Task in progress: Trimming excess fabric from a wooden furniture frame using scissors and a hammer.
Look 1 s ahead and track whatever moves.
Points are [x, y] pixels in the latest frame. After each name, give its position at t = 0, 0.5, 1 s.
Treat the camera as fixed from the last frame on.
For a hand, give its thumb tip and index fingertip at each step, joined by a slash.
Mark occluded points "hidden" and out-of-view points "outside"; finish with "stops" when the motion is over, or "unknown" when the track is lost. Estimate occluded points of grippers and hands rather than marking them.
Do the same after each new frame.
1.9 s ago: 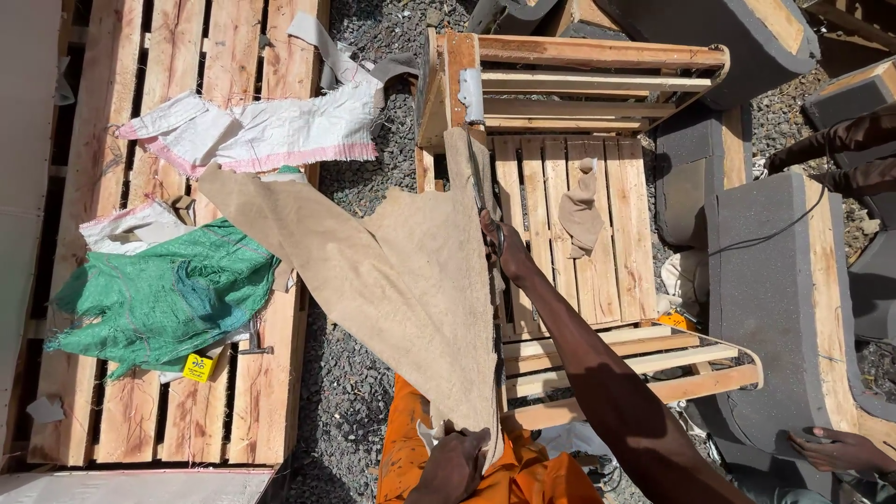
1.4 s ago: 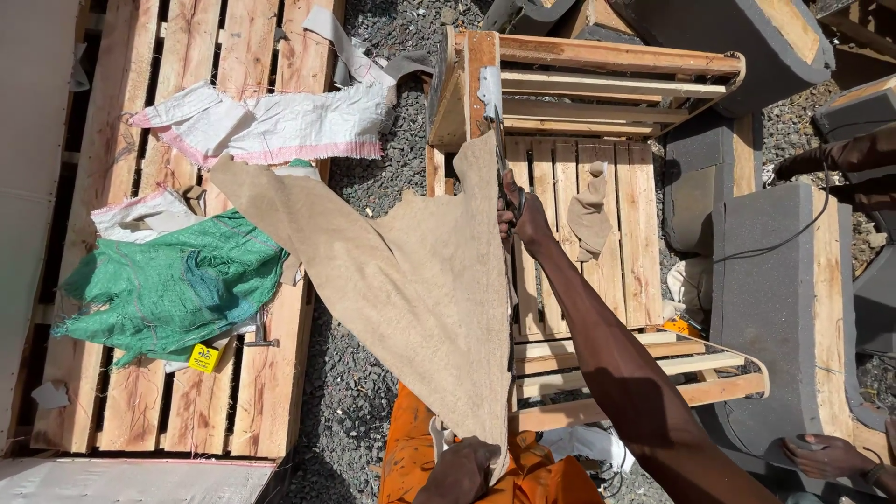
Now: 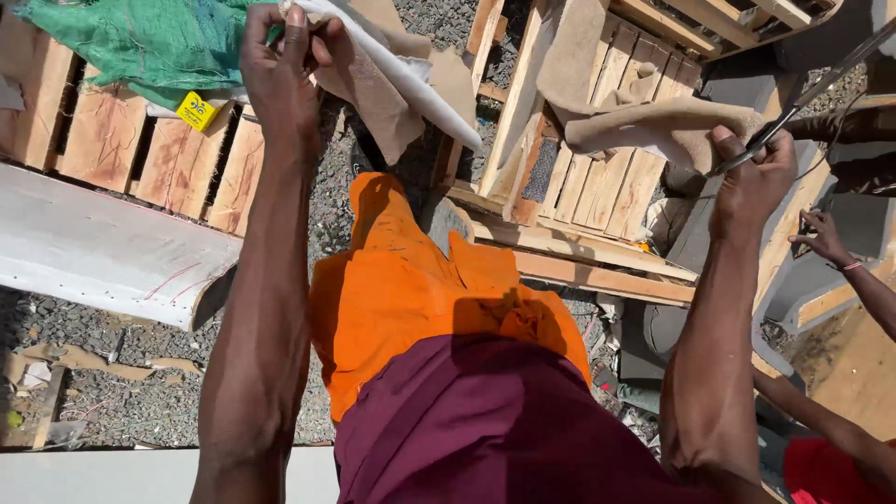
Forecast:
long metal scissors: [784, 116] [734, 62] [660, 29]
large beige fabric piece: [385, 77] outside outside
narrow beige fabric strip: [637, 123] [651, 47] hidden
right hand: [724, 130]/[749, 138] [691, 93]/[709, 107] [642, 66]/[659, 87]

